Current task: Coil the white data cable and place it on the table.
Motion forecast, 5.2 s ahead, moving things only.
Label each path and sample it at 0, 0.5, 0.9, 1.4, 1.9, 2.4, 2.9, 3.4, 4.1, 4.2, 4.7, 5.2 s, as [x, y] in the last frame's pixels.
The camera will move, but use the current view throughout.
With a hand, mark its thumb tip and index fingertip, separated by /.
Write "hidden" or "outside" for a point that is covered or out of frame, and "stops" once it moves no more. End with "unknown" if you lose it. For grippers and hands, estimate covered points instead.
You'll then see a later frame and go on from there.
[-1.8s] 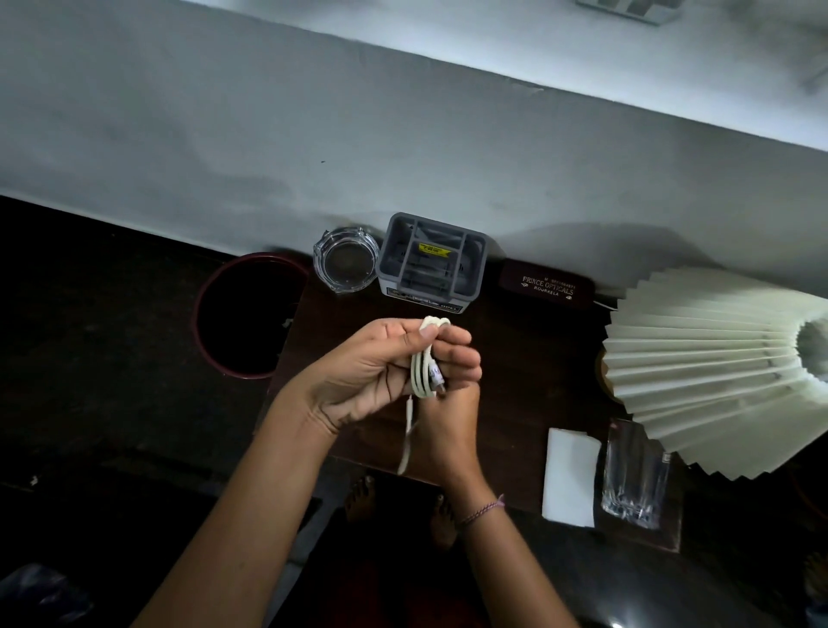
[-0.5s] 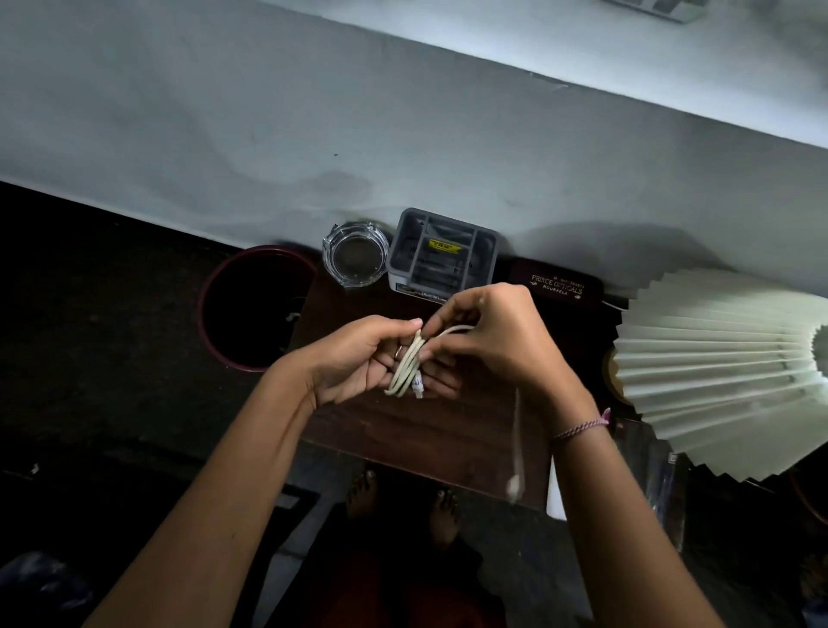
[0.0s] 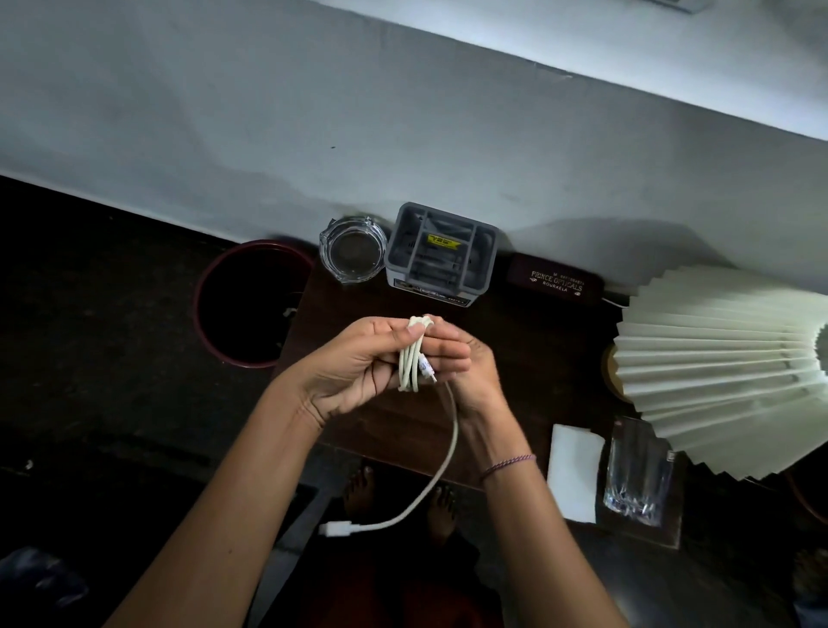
white data cable: [414, 356] [415, 336] [409, 345] [411, 380] [415, 418] [422, 395] [414, 356] [415, 351] [421, 349] [424, 350] [439, 345] [439, 349]
left hand: [430, 328]/[465, 341] [414, 299]/[458, 309] [406, 311]/[443, 324] [417, 340]/[443, 369] [443, 395]/[469, 414] [443, 370]/[475, 391] [411, 325]/[442, 324] [419, 325]/[436, 315] [428, 361]/[428, 314] [433, 362]/[432, 315] [447, 362]/[453, 310] [406, 318]/[414, 321]
right hand: [417, 336]/[414, 324] [421, 360]/[397, 368] [405, 384]/[404, 371] [428, 366]/[438, 351] [425, 389]/[432, 364] [450, 367]/[450, 353] [424, 376]/[415, 367] [422, 383]/[437, 366] [432, 369]/[451, 345] [439, 366]/[461, 341] [446, 370]/[484, 361] [472, 367]/[483, 339]

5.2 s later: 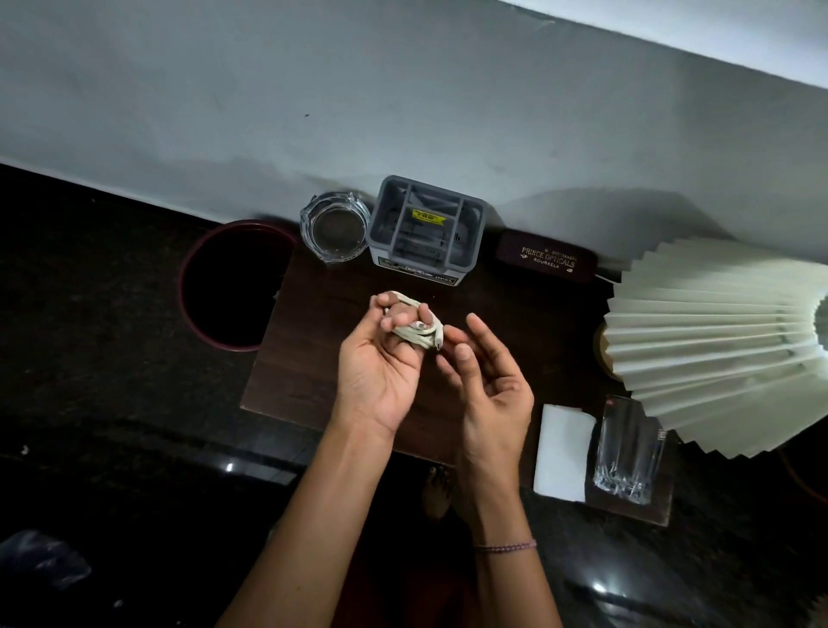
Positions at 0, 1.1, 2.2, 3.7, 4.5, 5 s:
white data cable: [419, 329] [434, 360] [449, 362] [419, 351] [428, 376] [444, 367]
left hand: [385, 297]/[391, 300] [432, 305]/[415, 348] [454, 312]/[451, 340] [394, 309]/[402, 342] [411, 332]/[414, 363] [428, 325]/[432, 352]
right hand: [452, 347]/[465, 318] [431, 389]/[419, 367] [455, 382]/[437, 364] [431, 387]/[429, 358] [482, 353]/[485, 311] [449, 360]/[439, 361]

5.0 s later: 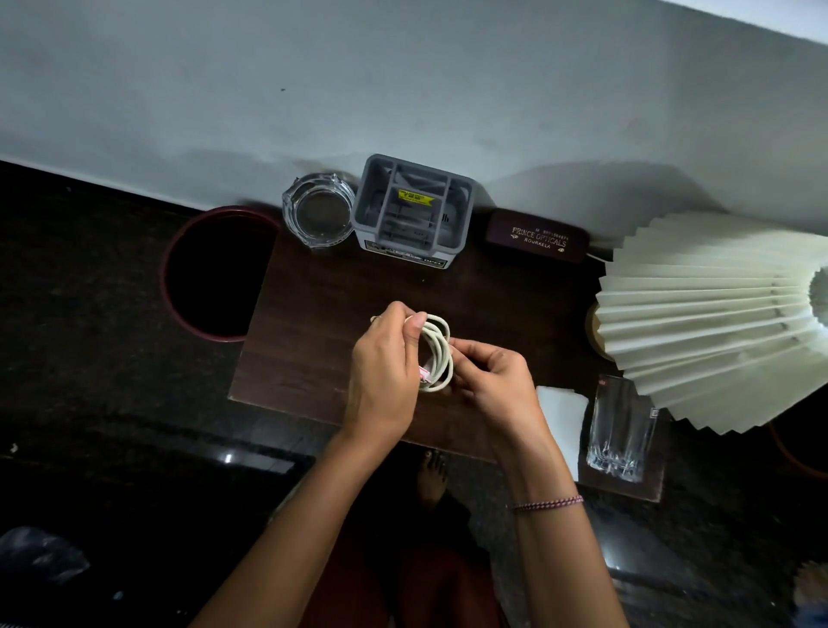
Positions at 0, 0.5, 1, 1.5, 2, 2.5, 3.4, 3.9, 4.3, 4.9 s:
white data cable: [433, 351] [447, 338] [448, 337] [449, 332] [442, 344] [443, 329] [436, 314] [423, 356] [431, 336] [424, 344]
left hand: [415, 308]/[420, 336] [435, 305]/[430, 328] [445, 306]/[434, 324] [441, 301]/[430, 317] [445, 303]/[436, 326] [444, 290]/[445, 314] [428, 283]/[424, 312] [426, 307]/[422, 333] [424, 294]/[429, 313] [416, 298]/[421, 323]
right hand: [439, 344]/[428, 345] [432, 357]/[440, 336] [438, 358]/[427, 334] [439, 350]/[443, 330] [439, 362]/[430, 342] [447, 347]/[434, 320] [438, 349]/[433, 318] [428, 353]/[419, 342] [474, 322]/[480, 315] [454, 339]/[433, 331]

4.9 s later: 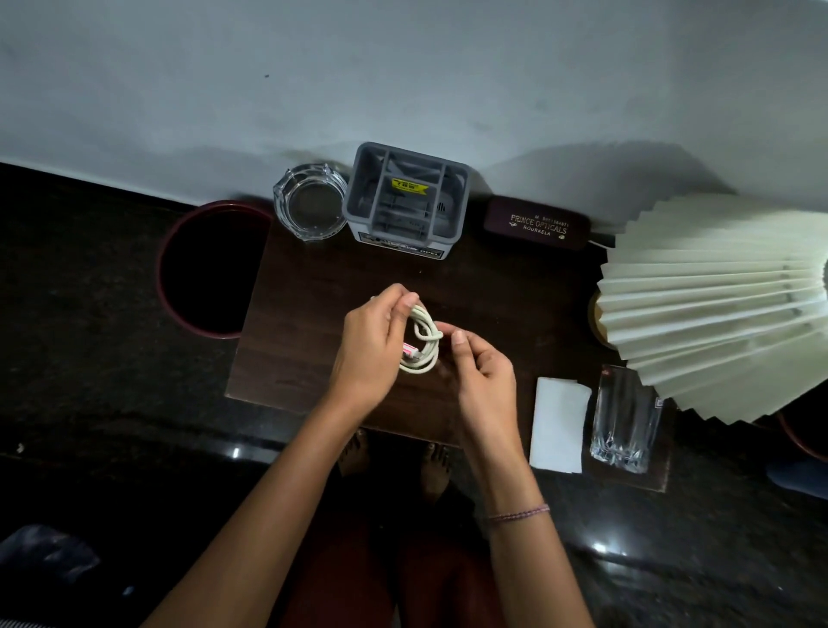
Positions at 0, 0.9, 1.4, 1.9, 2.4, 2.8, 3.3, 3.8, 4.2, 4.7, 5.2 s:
white data cable: [420, 338] [412, 344] [423, 332] [413, 346] [420, 356] [420, 347] [409, 357] [403, 341] [404, 341] [415, 344] [420, 336]
left hand: [410, 291]/[417, 317] [412, 296]/[424, 322] [423, 285]/[438, 308] [420, 300]/[432, 317] [432, 309]/[437, 332] [431, 306]/[436, 321] [429, 312]/[432, 332] [413, 299]/[418, 316] [414, 299]/[416, 316] [427, 301]/[430, 325] [415, 291]/[419, 321]
right hand: [451, 332]/[429, 324] [416, 355]/[410, 352] [424, 345]/[469, 310] [420, 357]/[423, 331] [422, 353]/[424, 357] [421, 356]/[421, 339] [408, 374]/[390, 354] [405, 355]/[421, 314] [405, 358]/[411, 319] [433, 352]/[429, 334] [396, 363]/[420, 327]

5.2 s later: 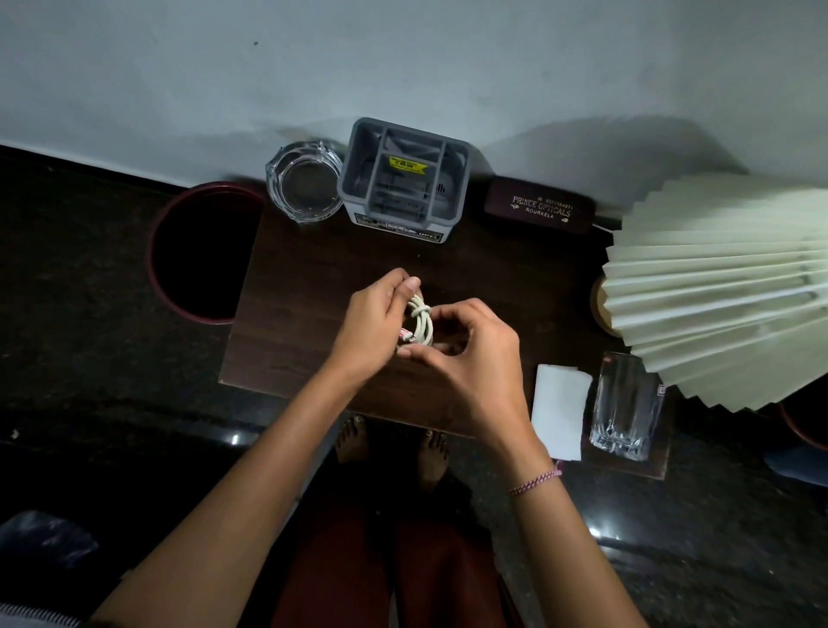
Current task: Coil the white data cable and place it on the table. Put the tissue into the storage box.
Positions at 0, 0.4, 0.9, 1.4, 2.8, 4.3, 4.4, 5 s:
white data cable: [418, 320] [436, 317] [492, 281] [513, 247] stops
folded white tissue: [560, 410] [560, 410] [560, 410] [560, 410] [517, 373] [468, 142] [471, 149] [455, 175]
left hand: [413, 274]/[417, 305] [424, 281]/[437, 293] [464, 283]/[466, 281] [490, 270]/[488, 255] [448, 352]/[453, 338] [463, 113]/[469, 161] [452, 115]/[465, 162] [480, 258]/[487, 286]
right hand: [393, 349]/[418, 311] [441, 330]/[446, 309] [503, 285]/[515, 272] [533, 252]/[542, 234] [526, 362]/[539, 340] [472, 184]/[453, 158] [471, 190]/[453, 175] [523, 311]/[511, 283]

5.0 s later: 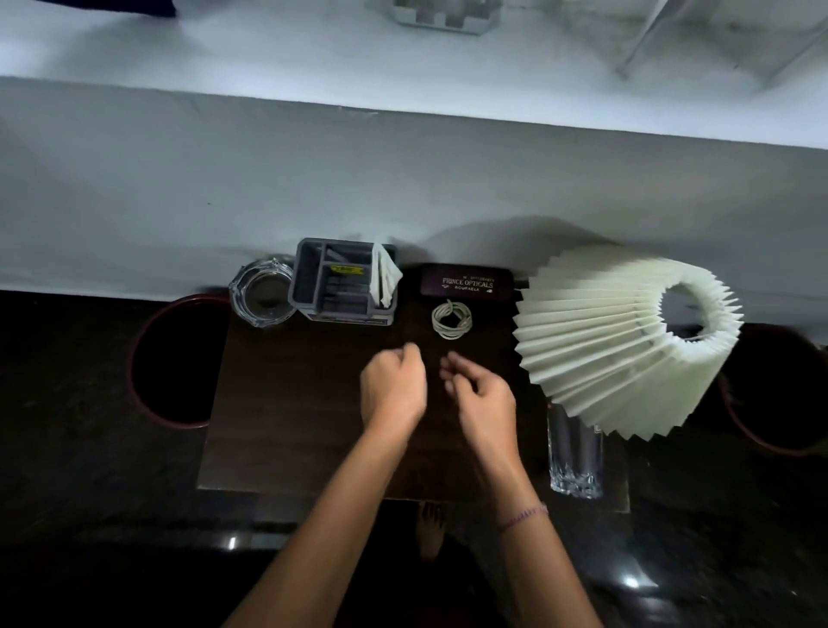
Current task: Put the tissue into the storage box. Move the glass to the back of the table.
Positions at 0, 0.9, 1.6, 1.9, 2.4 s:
clear drinking glass: [576, 453] [571, 455] [230, 332] [224, 274] [241, 273]
left hand: [410, 341]/[424, 362] [558, 431]/[551, 439] [230, 373]/[209, 313] [214, 303]/[205, 262] [225, 292]/[226, 262]
right hand: [455, 379]/[443, 356] [580, 435]/[585, 434] [238, 362]/[260, 315] [237, 265]/[256, 274] [260, 254]/[271, 265]

